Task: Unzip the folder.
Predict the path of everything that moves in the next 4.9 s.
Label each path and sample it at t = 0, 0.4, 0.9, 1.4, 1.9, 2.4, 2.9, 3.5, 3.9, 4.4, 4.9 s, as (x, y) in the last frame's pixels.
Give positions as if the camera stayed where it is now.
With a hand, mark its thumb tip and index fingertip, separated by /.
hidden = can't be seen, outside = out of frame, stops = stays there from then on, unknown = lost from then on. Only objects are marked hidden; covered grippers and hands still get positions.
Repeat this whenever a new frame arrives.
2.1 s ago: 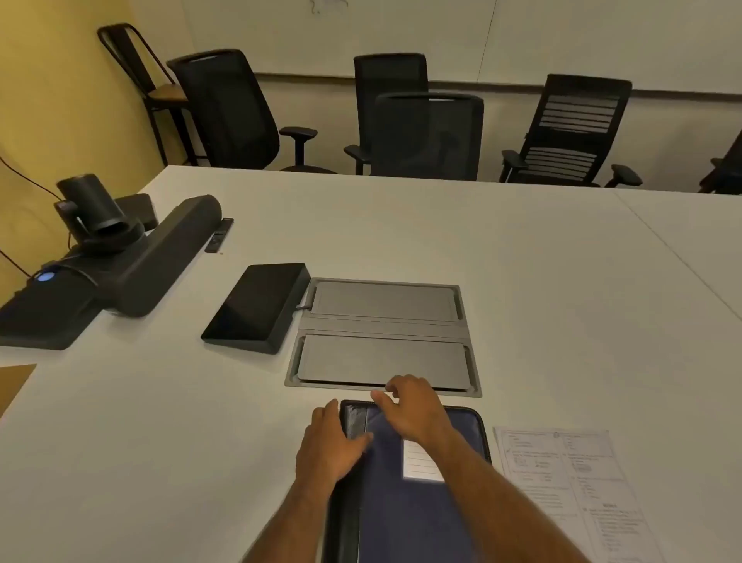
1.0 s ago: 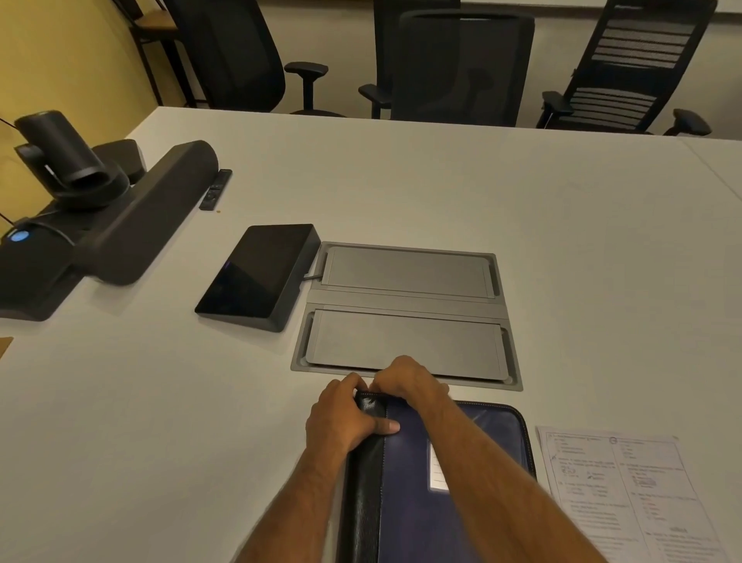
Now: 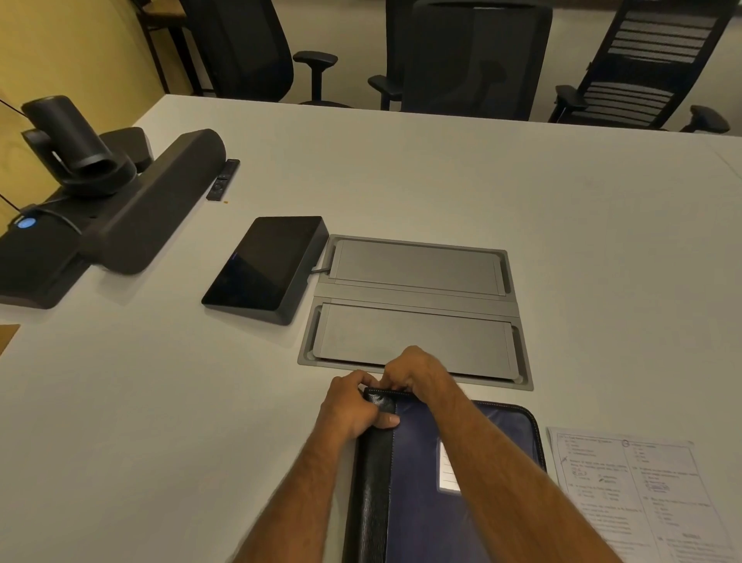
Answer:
left hand: (397, 424)/(378, 387) (398, 425)/(371, 389) (398, 424)/(373, 391) (405, 428)/(403, 390) (418, 436)/(403, 378) (416, 432)/(390, 343) (416, 435)/(400, 382) (413, 436)/(404, 390) (413, 437)/(405, 392) (447, 412)/(438, 393) (448, 409)/(439, 392)
right hand: (382, 381)/(391, 386) (375, 383)/(386, 382) (388, 381)/(400, 381) (413, 385)/(419, 386) (408, 384)/(417, 386) (406, 389)/(416, 387) (409, 389)/(416, 387) (453, 387)/(462, 386) (495, 399)/(500, 400) (477, 389)/(488, 388) (488, 394)/(497, 394)

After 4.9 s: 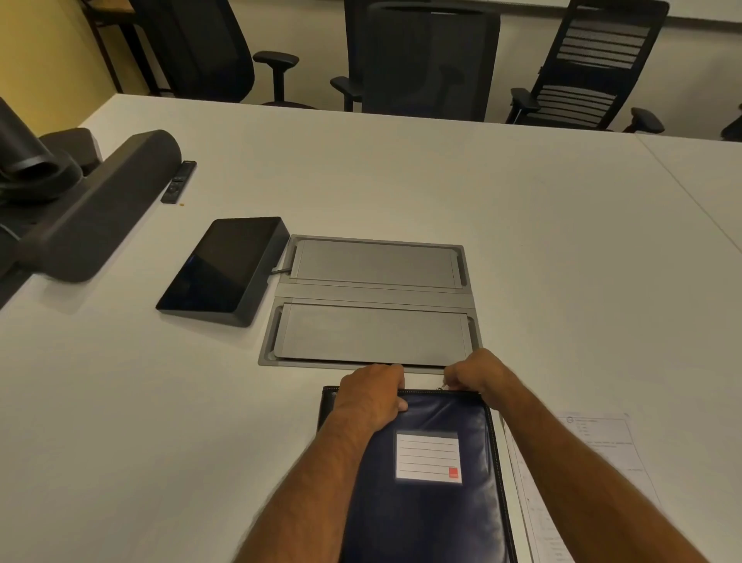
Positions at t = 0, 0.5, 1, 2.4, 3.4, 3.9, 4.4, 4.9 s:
navy blue zip folder: (408, 485) (409, 486) (409, 487) (407, 503) (405, 507) (408, 511) (408, 533) (410, 545)
left hand: (407, 399)/(398, 384) (408, 398)/(399, 382) (408, 398)/(397, 383) (469, 420)/(468, 391) (465, 403)/(459, 382) (472, 413)/(471, 387) (497, 530)/(511, 515) (502, 548)/(507, 536)
right hand: (445, 383)/(454, 382) (421, 379)/(431, 377) (458, 382)/(464, 380) (501, 443)/(497, 446) (515, 531)/(508, 531) outside outside outside

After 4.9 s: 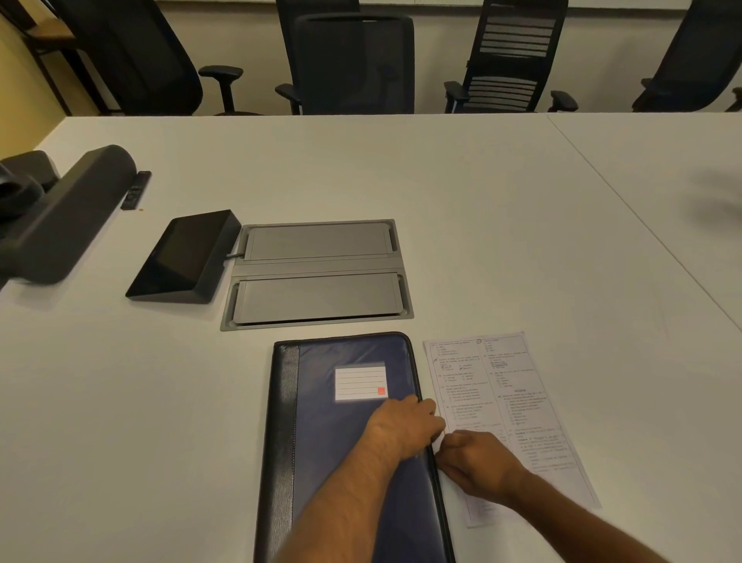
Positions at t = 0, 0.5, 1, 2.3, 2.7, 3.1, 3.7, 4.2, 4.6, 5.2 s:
navy blue zip folder: (350, 443) (351, 452) (351, 458) (351, 469) (351, 467) (351, 472) (349, 476) (348, 478) (347, 474) (350, 472)
left hand: (419, 433)/(425, 426) (416, 436)/(425, 426) (426, 468)/(436, 459) (441, 534)/(445, 522) (438, 534)/(448, 517) (442, 560)/(447, 539) outside outside outside outside
right hand: (441, 466)/(451, 475) (452, 544)/(459, 549) outside outside outside outside outside outside outside outside

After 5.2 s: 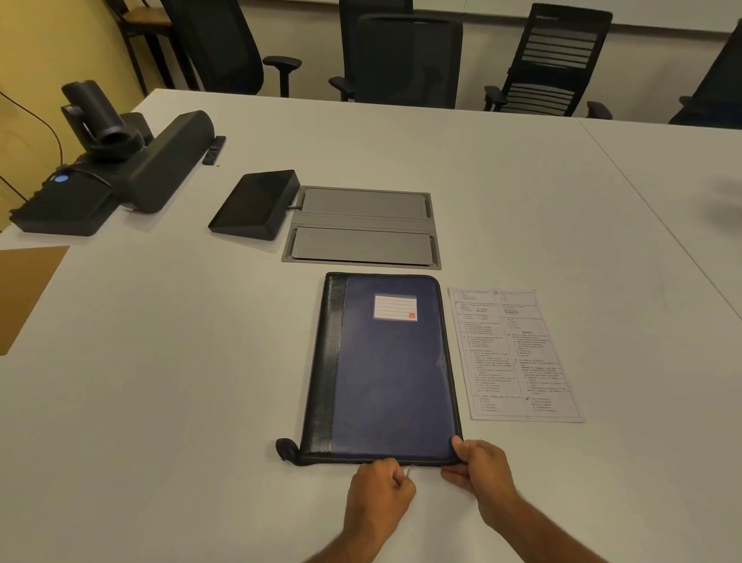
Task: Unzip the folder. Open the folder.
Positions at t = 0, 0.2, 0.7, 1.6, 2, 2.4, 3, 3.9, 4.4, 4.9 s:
navy blue zip folder: (383, 364) (382, 365) (382, 365) (380, 364) (381, 365) (381, 361) (370, 368) (303, 366) (301, 366) (297, 349)
left hand: (405, 478)/(400, 490) (392, 476)/(387, 488) (337, 477)/(328, 491) (276, 483)/(267, 491) (304, 452)/(282, 457) (389, 459)/(363, 392) (327, 435)/(318, 390) (224, 424)/(241, 471) (272, 429)/(285, 482) (246, 413)/(242, 434)
right hand: (455, 443)/(451, 455) (456, 443)/(452, 455) (457, 442)/(452, 452) (457, 441)/(457, 455) (457, 442)/(457, 454) (456, 428)/(462, 444) (420, 453)/(437, 405) (419, 455)/(436, 404) (440, 424)/(441, 399) (399, 487)/(401, 477)

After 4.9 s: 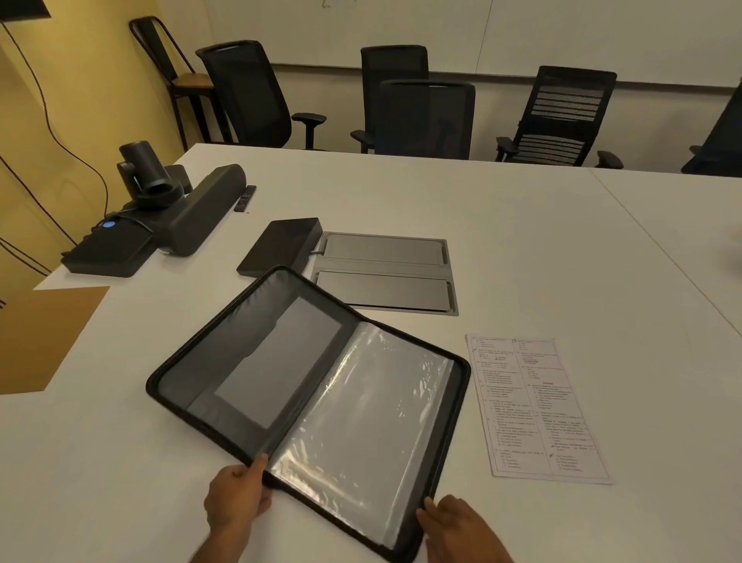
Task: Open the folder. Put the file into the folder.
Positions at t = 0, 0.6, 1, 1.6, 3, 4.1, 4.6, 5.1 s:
navy blue zip folder: (318, 395) (326, 385) (326, 384) (356, 382) (367, 375) stops
printed paper sheet: (532, 404) (532, 404) (532, 404) (532, 404) (532, 404) (528, 408) (529, 406) (541, 375)
left hand: (265, 459)/(260, 482) (269, 428)/(249, 451) (272, 432)/(263, 467) (281, 408)/(257, 416) (470, 400)/(449, 378) (522, 411)/(509, 409) (520, 412)/(507, 400) (499, 389)/(496, 373)
right hand: (418, 549)/(420, 538) (423, 441)/(424, 421) (453, 431)/(457, 424) (463, 465)/(471, 480) (551, 432)/(583, 431) (540, 447)/(583, 435) (578, 448)/(572, 434) (579, 430)/(576, 410)

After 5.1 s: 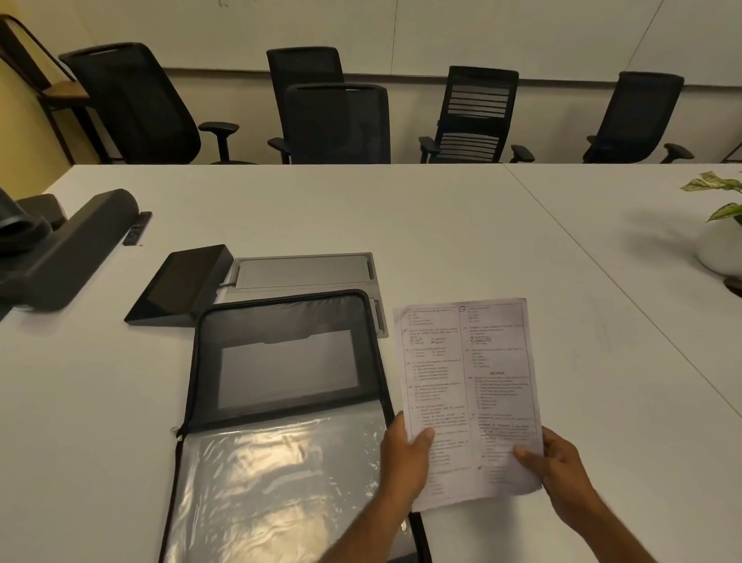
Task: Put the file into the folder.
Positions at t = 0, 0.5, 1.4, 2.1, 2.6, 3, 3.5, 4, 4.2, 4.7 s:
printed paper sheet: (470, 400) (425, 436) (402, 434) (500, 430) (510, 444) (493, 448) (479, 457) (477, 458) (471, 455) (477, 450)
left hand: (427, 427)/(424, 408) (367, 422)/(372, 419) (318, 421)/(314, 415) (379, 560)/(365, 490) (357, 501)/(352, 502) (362, 494)/(350, 494) (395, 536)/(384, 478) (386, 456)/(377, 428) (388, 449)/(381, 433) (400, 453)/(363, 395)
right hand: (513, 456)/(508, 431) (483, 407)/(519, 340) (467, 430)/(463, 416) (561, 445)/(562, 435) (573, 468)/(574, 456) (558, 469)/(558, 455) (541, 464)/(536, 450) (537, 460)/(530, 448) (533, 452)/(524, 444) (533, 441)/(524, 438)

